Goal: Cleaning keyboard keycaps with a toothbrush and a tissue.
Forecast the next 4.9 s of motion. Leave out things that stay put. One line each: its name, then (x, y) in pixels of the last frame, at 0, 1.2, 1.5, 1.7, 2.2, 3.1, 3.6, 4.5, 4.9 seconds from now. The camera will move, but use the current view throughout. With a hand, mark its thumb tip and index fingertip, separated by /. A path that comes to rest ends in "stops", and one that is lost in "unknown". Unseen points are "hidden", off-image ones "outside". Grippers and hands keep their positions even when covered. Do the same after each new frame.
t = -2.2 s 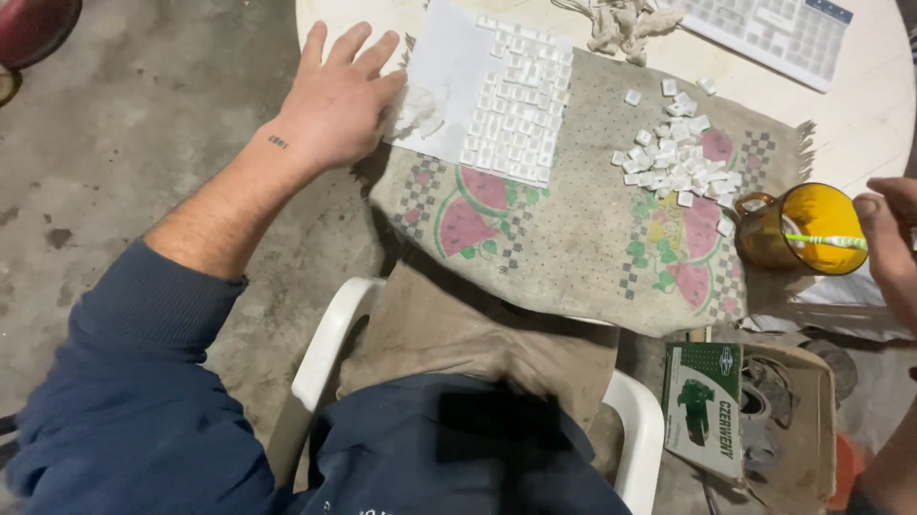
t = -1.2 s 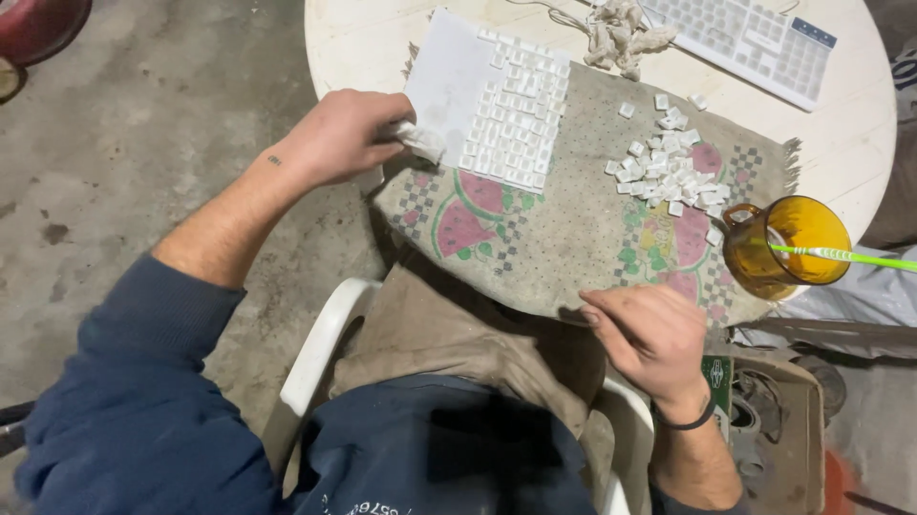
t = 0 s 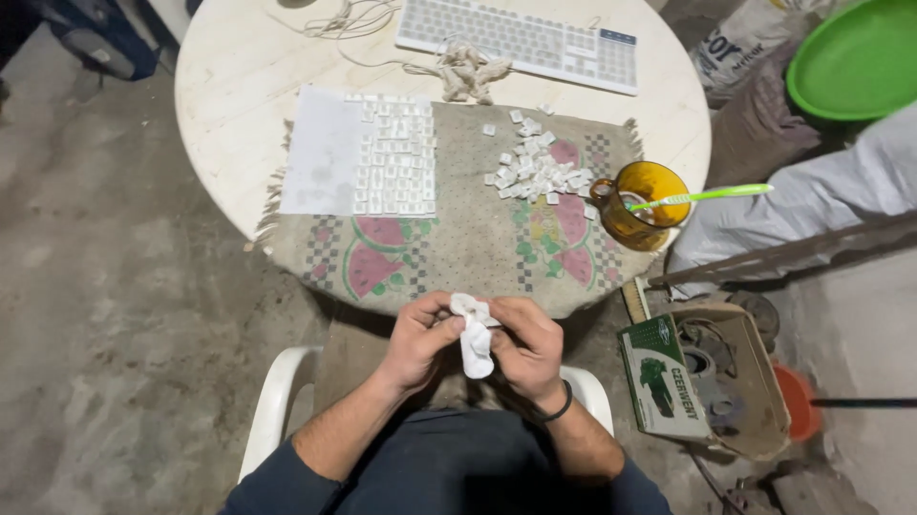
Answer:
white tissue: (474, 335) (502, 333) (499, 314) (507, 325) (490, 306) (498, 316) (485, 338) (476, 330) (473, 342)
left hand: (464, 325)/(473, 312) (489, 329)/(499, 318) (466, 319)/(469, 285) (505, 368)/(507, 346) (492, 324)/(472, 306) (493, 337)/(499, 320) (477, 335)/(480, 318) (474, 327)/(478, 303) (475, 335)/(477, 305)
right hand: (490, 329)/(489, 306) (503, 325)/(512, 305) (506, 313)/(509, 296) (504, 319)/(508, 293) (511, 320)/(504, 300) (509, 335)/(507, 320) (507, 333)/(505, 315) (489, 340)/(491, 304) (488, 331)/(486, 309)

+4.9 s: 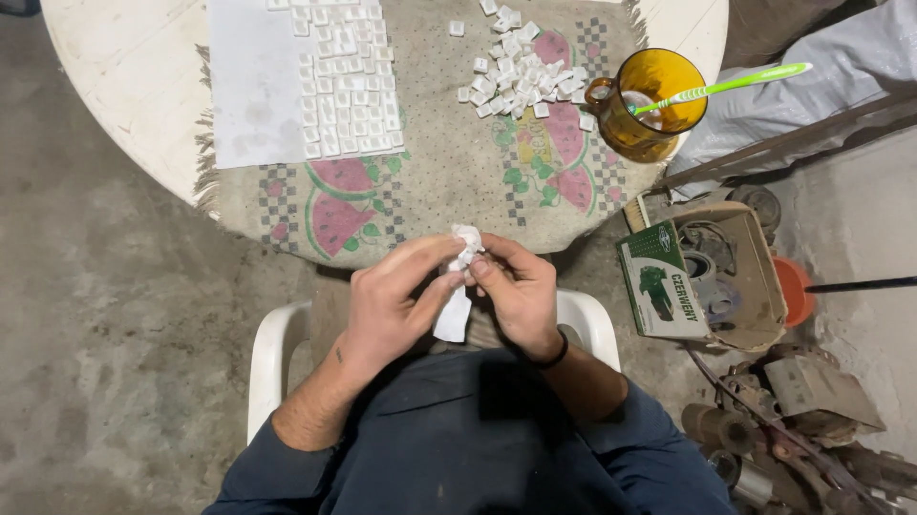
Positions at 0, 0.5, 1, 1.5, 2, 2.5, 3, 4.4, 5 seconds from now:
white tissue: (458, 279) (455, 280) (466, 251) (447, 176) (441, 165) (439, 170) (437, 163) (403, 127) (112, 36)
white keycap: hidden hidden (305, 207) hidden hidden hidden (288, 54) (304, 67) (304, 67)
left hand: (458, 275)/(456, 241) (445, 264)/(451, 233) (291, 210)/(292, 182) (246, 44)/(243, 33) (297, 90)/(298, 76) (302, 97)/(306, 87) (263, 20)/(265, 22) (380, 168)/(405, 119) outside/(113, 51)
right hand: (476, 264)/(472, 238) (474, 260)/(461, 241) (507, 246)/(497, 227) (500, 193)/(500, 181) (489, 191)/(490, 181) (484, 196)/(486, 181) (481, 192)/(478, 179) (450, 194)/(447, 172) (525, 221)/(513, 208)

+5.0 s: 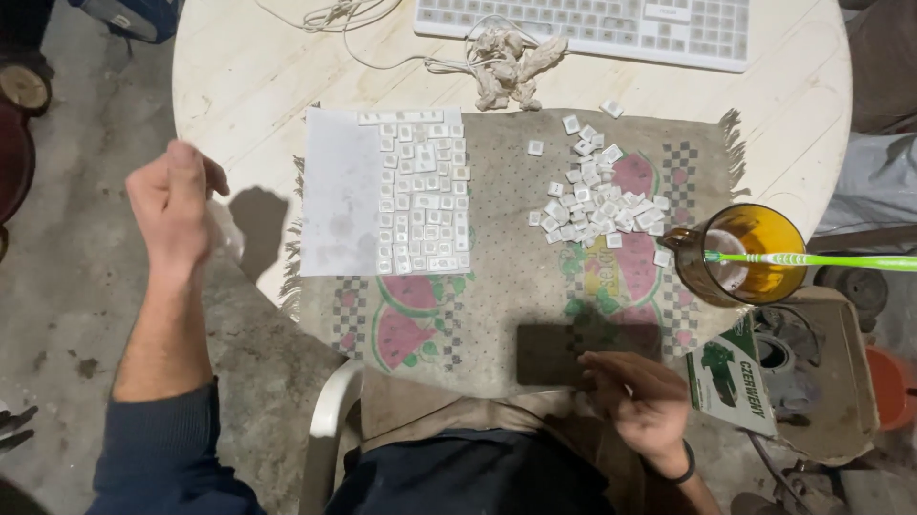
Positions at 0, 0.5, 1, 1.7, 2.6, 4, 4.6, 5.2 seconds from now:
white tissue: (225, 229) (280, 153) (287, 191) stops
green toothbrush: (817, 260) (817, 260) (817, 260) (763, 259) (767, 265) (586, 340) (582, 356) (590, 373)
white keycap: (534, 147) (534, 147) (534, 147) hidden (520, 332) (549, 303) (539, 311) (551, 330)
left hand: (184, 151)/(222, 191) (285, 122)/(254, 103) (428, 199)/(425, 157) (542, 184)/(538, 173) (516, 343)/(521, 317) (547, 312)/(557, 299) (537, 319)/(546, 305) (554, 345)/(552, 317)
right hand: (606, 375)/(594, 358) (610, 364)/(602, 347) (591, 364)/(588, 350) (831, 282)/(793, 233) (829, 285)/(798, 267) (605, 352)/(612, 334) (598, 363)/(603, 345) (602, 387)/(605, 364)

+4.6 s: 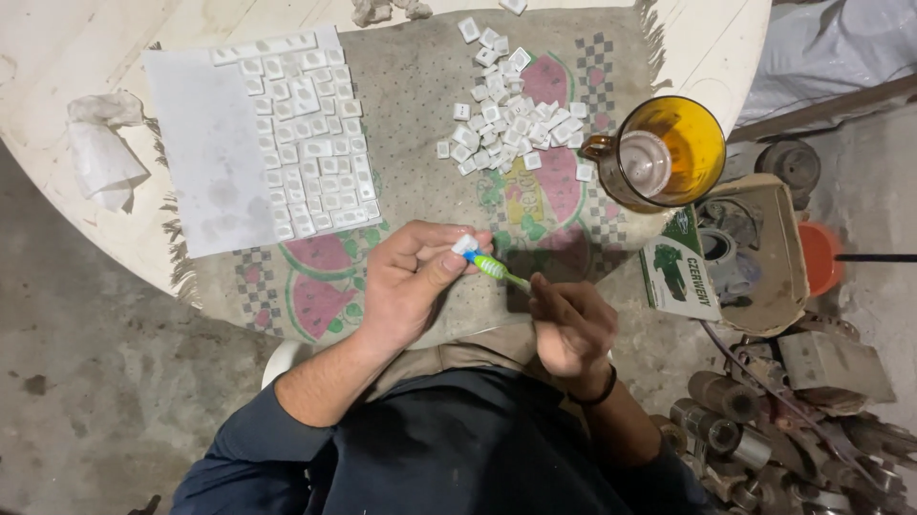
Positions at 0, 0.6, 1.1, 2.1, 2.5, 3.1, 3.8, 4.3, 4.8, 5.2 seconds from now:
green toothbrush: (521, 283) (534, 298) (538, 302) (579, 295) (548, 293) (507, 290) (537, 295) (530, 301) (543, 294) (504, 290)
white keycap: (464, 246) (481, 264) (486, 272) (477, 269) (469, 286) (437, 260) hidden hidden (463, 271) (460, 271)
left hand: (460, 257)/(469, 239) (482, 282)/(477, 252) (494, 294)/(483, 271) (478, 280)/(476, 268) (480, 301)/(455, 299) (448, 269)/(441, 262) (466, 287)/(460, 277) (474, 296)/(461, 288) (461, 282)/(446, 276) (450, 279)/(449, 275)
right hand: (536, 290)/(536, 273) (542, 313)/(543, 291) (545, 315)/(546, 295) (597, 316)/(595, 298) (572, 309)/(564, 281) (522, 305)/(523, 281) (557, 309)/(553, 286) (542, 307)/(541, 292) (563, 313)/(559, 288) (519, 306)/(521, 284)

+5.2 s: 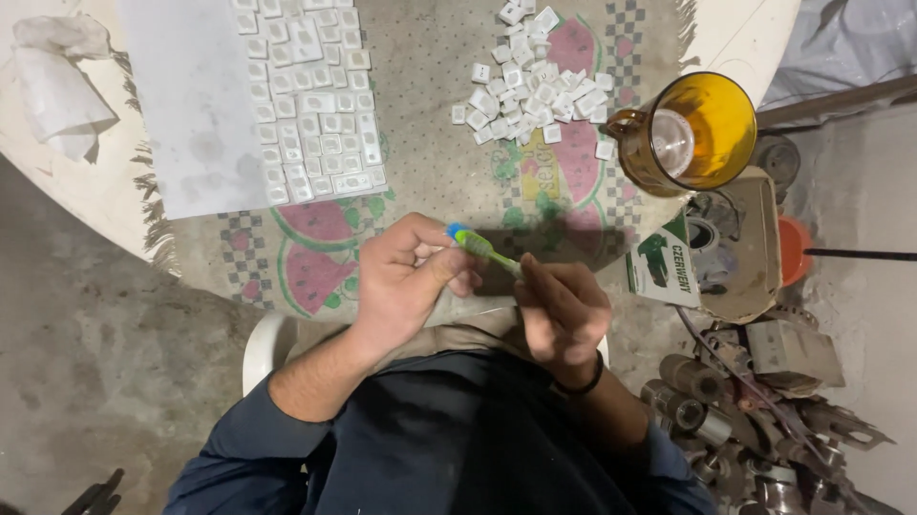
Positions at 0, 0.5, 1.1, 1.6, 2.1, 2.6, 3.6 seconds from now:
green toothbrush: (513, 266) (522, 276) (555, 266) (538, 263) (541, 263) (520, 282) (700, 323)
left hand: (458, 254)/(456, 249) (460, 264)/(460, 258) (459, 255)/(457, 232) (471, 276)/(471, 258) (471, 278)/(472, 262) (472, 299)/(476, 279) (575, 437)/(580, 384)
right hand: (526, 283)/(531, 260) (539, 284)/(545, 267) (572, 273)/(574, 256) (572, 266)/(562, 258) (576, 257)/(561, 252) (553, 274)/(542, 264) (687, 321)/(680, 313)

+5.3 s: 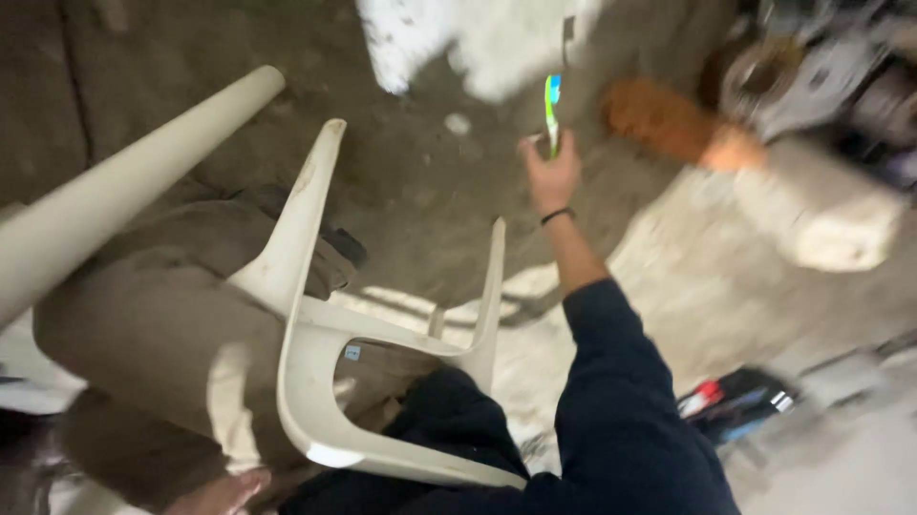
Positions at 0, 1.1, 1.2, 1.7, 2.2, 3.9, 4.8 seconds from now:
white tissue: outside outside outside outside outside (31, 229) (187, 260)
green toothbrush: (553, 129) (291, 336) (264, 335) (172, 312) (159, 304) outside outside
white keycap: hidden (261, 303) (246, 289) (234, 268) (198, 255) hidden hidden
right hand: (529, 136)/(551, 134) (399, 283)/(389, 234) (386, 278)/(375, 256) (332, 253)/(305, 242) (337, 244)/(291, 239) outside (242, 239)/(200, 198)

